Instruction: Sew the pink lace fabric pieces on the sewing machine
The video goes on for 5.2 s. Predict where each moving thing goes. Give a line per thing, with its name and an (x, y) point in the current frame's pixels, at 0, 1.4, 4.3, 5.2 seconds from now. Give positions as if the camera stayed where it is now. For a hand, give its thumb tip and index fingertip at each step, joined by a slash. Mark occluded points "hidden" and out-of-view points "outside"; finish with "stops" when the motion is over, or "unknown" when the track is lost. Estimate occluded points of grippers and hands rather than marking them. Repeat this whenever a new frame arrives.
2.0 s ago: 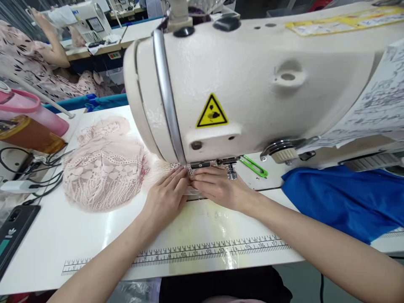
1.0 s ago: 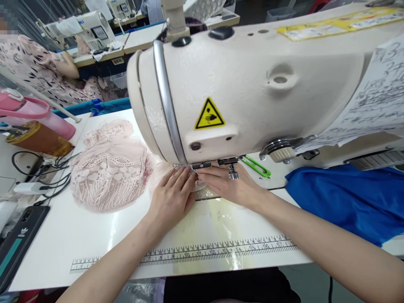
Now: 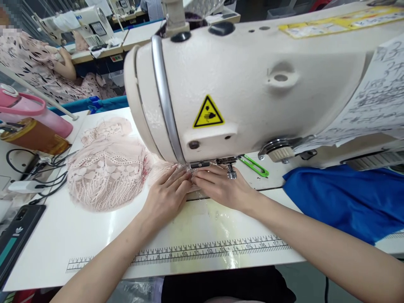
left hand: (187, 185)/(190, 185) (189, 189)/(193, 172) (189, 188)/(193, 172) (191, 189)/(197, 174)
right hand: (201, 180)/(193, 182) (203, 178)/(200, 182) (204, 179)/(199, 185) (208, 172)/(196, 176)

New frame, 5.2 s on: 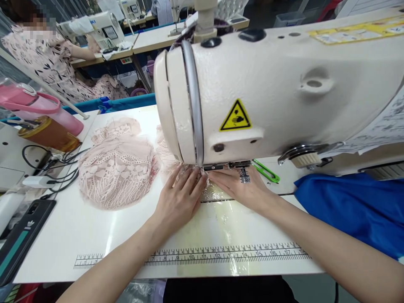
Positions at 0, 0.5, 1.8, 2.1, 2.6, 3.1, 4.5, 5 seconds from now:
left hand: (200, 191)/(206, 177) (197, 191)/(201, 178) (198, 190)/(203, 175) (198, 189)/(202, 175) (197, 190)/(201, 174) (196, 190)/(201, 171) unknown
right hand: (218, 175)/(205, 178) (209, 187)/(203, 182) (211, 184)/(206, 171) (211, 183)/(206, 174) (210, 182)/(205, 172) (211, 181)/(206, 172) (217, 176)/(212, 167) unknown

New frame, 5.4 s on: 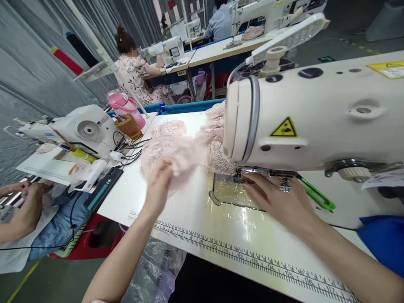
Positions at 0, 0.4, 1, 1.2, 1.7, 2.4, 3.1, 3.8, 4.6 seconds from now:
pink lace fabric piece: (182, 160) (233, 212) (222, 208) (222, 208) (221, 200) (220, 199) (218, 187) (226, 183) (228, 182)
left hand: (169, 168)/(178, 168) (242, 210)/(242, 203) (232, 192)/(243, 182) (232, 190)/(242, 178) (229, 182)/(239, 173) (228, 182)/(239, 173) (206, 215)/(216, 215) (246, 201)/(231, 196) (234, 189)/(241, 183)

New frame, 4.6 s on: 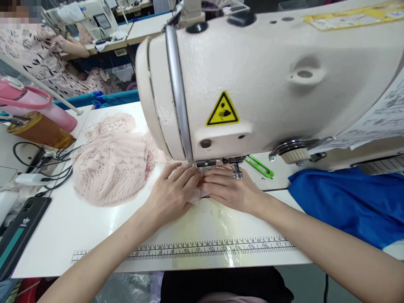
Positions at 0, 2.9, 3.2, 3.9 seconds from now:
pink lace fabric piece: (189, 178) (185, 175) (182, 174) (181, 174)
right hand: (208, 184)/(202, 189) (209, 175)/(201, 175) (204, 177)/(200, 179) (202, 180)/(199, 184)

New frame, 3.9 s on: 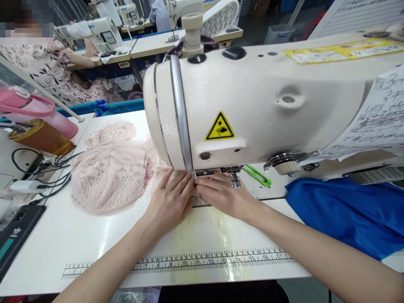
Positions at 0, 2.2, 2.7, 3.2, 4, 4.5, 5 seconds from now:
left hand: (192, 193)/(195, 181) (190, 190)/(194, 189) (190, 194)/(188, 203) (196, 207)/(198, 196) (194, 210)/(200, 183) (196, 205)/(200, 180) (200, 205)/(201, 180)
right hand: (202, 187)/(198, 192) (204, 185)/(199, 188) (201, 201)/(200, 204) unknown

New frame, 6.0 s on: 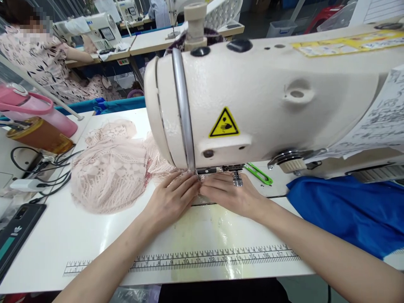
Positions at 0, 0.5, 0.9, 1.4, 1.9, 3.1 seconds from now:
pink lace fabric piece: (179, 177) (176, 174) (175, 173) (174, 171) (172, 169) (170, 170)
left hand: (195, 195)/(202, 183) (192, 191)/(193, 189) (190, 188)/(191, 186) (193, 192)/(197, 178) (194, 192)/(199, 178) (193, 191)/(196, 174)
right hand: (212, 184)/(206, 190) (200, 189)/(193, 193) (201, 188)/(195, 190) (210, 181)/(201, 181) (211, 178)/(200, 178) (201, 188)/(197, 176)

